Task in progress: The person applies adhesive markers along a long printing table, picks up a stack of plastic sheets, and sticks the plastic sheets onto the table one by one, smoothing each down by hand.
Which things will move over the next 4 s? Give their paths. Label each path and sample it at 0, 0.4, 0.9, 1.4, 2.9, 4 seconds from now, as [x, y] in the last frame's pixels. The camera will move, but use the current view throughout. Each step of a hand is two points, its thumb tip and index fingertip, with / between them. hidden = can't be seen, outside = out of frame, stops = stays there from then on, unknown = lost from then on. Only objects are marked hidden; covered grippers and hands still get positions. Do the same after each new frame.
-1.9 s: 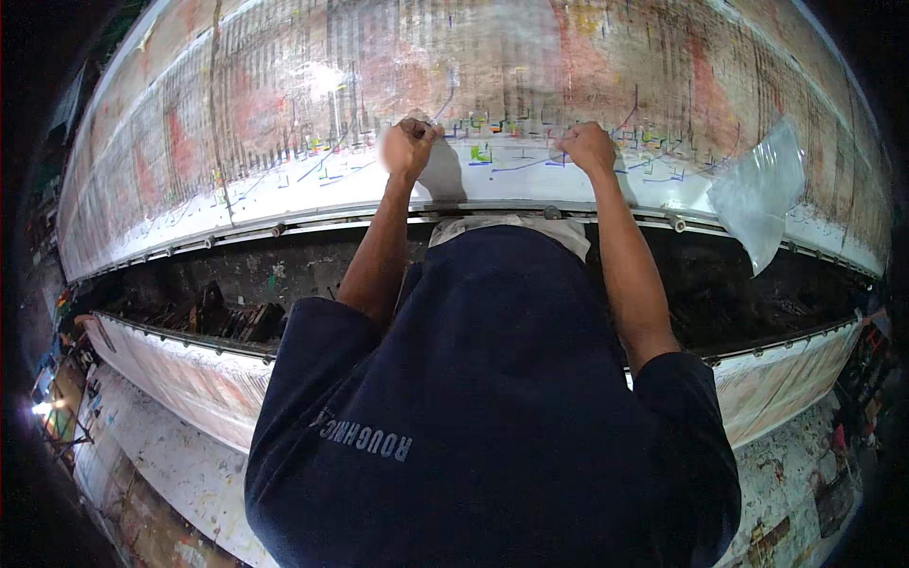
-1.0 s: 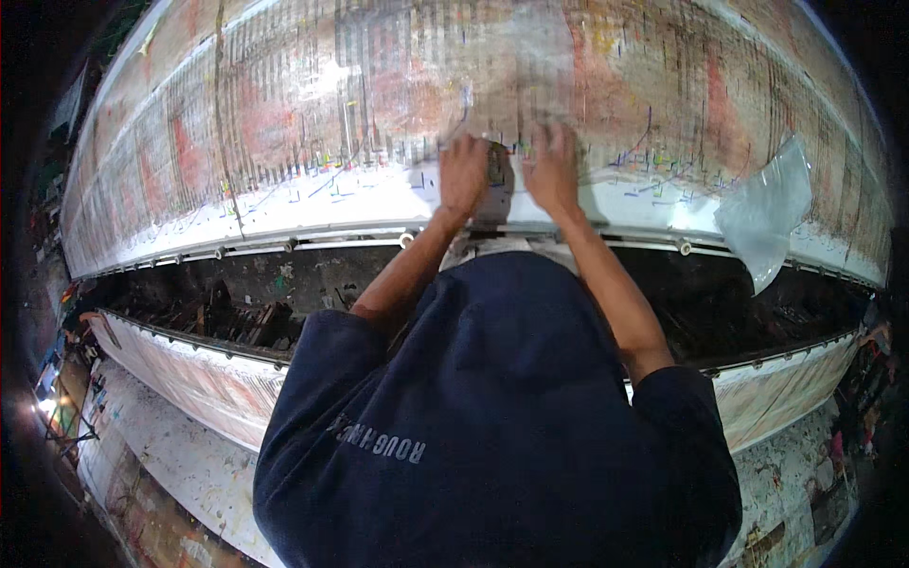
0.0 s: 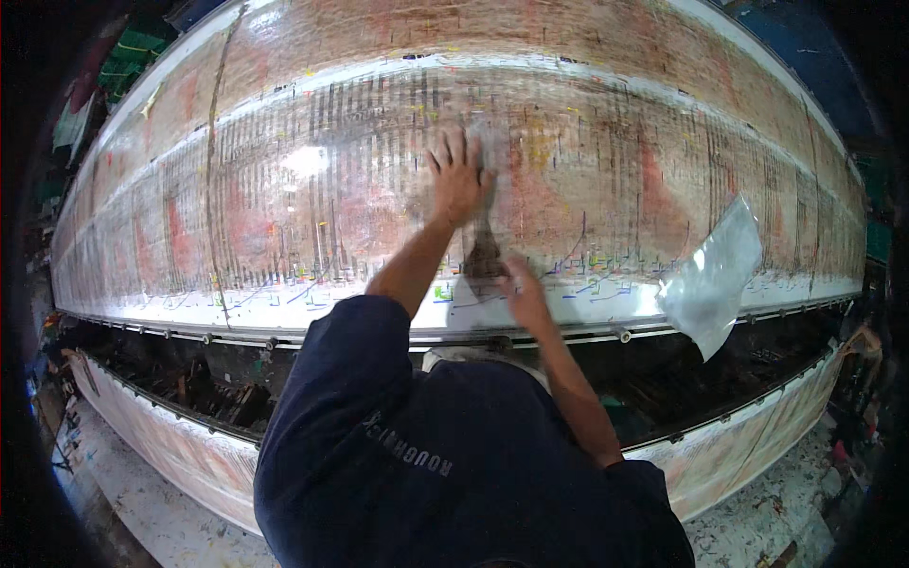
stack of translucent plastic sheets: [713, 280] [700, 264] [720, 257] [774, 258] [753, 274] [753, 274]
clear plastic sheet: hidden hidden hidden hidden [760, 235] [592, 209]
left hand: [497, 173]/[481, 137] [640, 301]/[641, 269] [675, 272]/[653, 247] [747, 267]/[743, 257] [693, 252]/[690, 231] [537, 218]/[527, 215]
right hand: [509, 277]/[517, 255] [706, 325]/[722, 346] [716, 299]/[711, 292] [785, 314]/[789, 304] [800, 262]/[795, 260] [621, 235]/[625, 233]

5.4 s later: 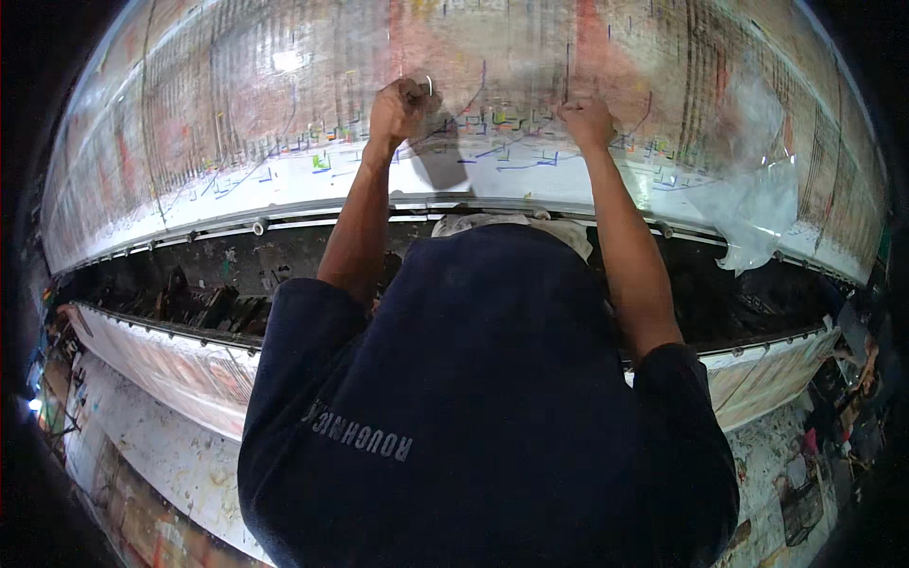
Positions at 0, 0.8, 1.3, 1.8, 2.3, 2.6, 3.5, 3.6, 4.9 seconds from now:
stack of translucent plastic sheets: [748, 196] [748, 196] [748, 196] [748, 196] [748, 196] [748, 196] [743, 204] [743, 199] [782, 214]
left hand: [429, 94]/[419, 97] [422, 106]/[421, 99] [426, 106]/[425, 99] [424, 106]/[423, 89] [521, 44]/[520, 15] [520, 6]/outside [682, 125]/[662, 97] [678, 128]/[662, 100] [730, 166]/[716, 166]
right hand: [551, 108]/[562, 109] [550, 108]/[563, 110] [549, 110]/[563, 113] [551, 108]/[566, 114] [500, 138]/[522, 99] [491, 140]/[519, 101] [734, 245]/[723, 237] [731, 239]/[721, 232] [729, 201]/[750, 181]

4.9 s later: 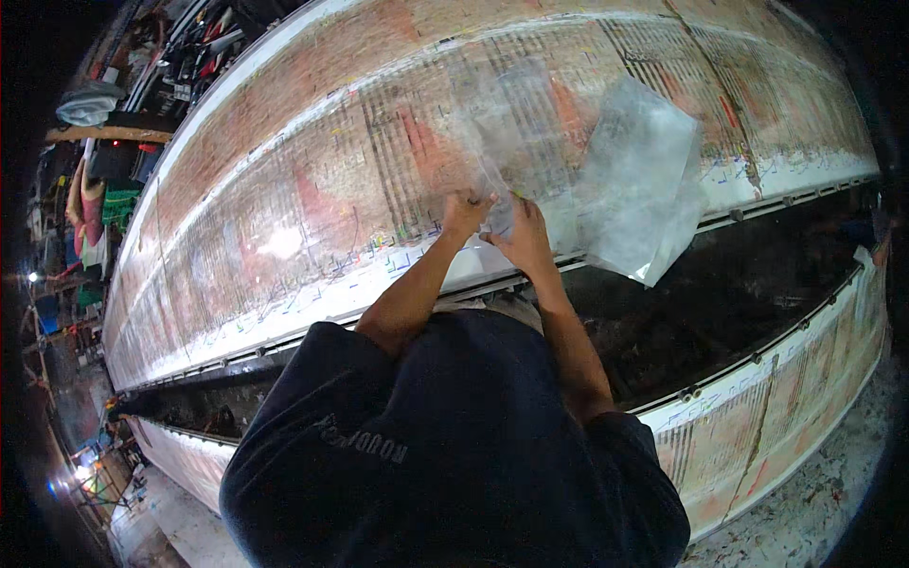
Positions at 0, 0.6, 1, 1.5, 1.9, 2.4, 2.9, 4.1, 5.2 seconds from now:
clear plastic sheet: [497, 135] [469, 170] [428, 221] [382, 221] [371, 224] [377, 220] [377, 222] [375, 227] [355, 215]
left hand: [496, 197]/[480, 210] [366, 194]/[371, 207] [340, 217]/[346, 226] [339, 243]/[335, 246] [334, 248]/[334, 249] [337, 254]/[335, 250] [336, 256]/[332, 255] [335, 257]/[331, 258] [363, 170]/[349, 151]
right hand: [487, 236]/[513, 193] [641, 194]/[632, 185] [530, 232]/[541, 250] [426, 246]/[434, 242] [427, 249]/[439, 244] [424, 249]/[433, 242] [424, 253]/[437, 243] [422, 253]/[435, 248] [429, 250]/[433, 254]

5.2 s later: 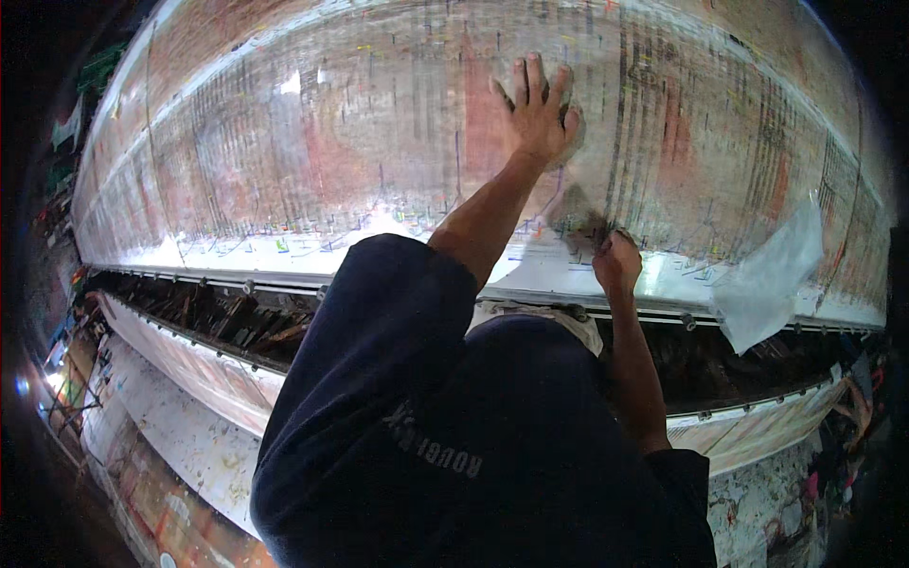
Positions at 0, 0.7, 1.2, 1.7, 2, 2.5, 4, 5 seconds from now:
stack of translucent plastic sheets: [768, 274] [768, 274] [776, 277] [783, 286] stops
clear plastic sheet: hidden hidden hidden hidden hidden hidden [684, 162] [668, 186]
left hand: [574, 108]/[564, 70] [671, 231]/[669, 205] [715, 260]/[714, 233] [732, 255]/[727, 227] [726, 255]/[724, 224] [718, 202]/[719, 186] [626, 174]/[624, 164] [610, 204]/[593, 195]
right hand: [607, 240]/[608, 245] [715, 327]/[706, 323] [743, 322]/[737, 313] [742, 324]/[740, 318] [740, 323]/[736, 326] [706, 333]/[703, 330] [698, 214]/[703, 210] [693, 243]/[698, 241]

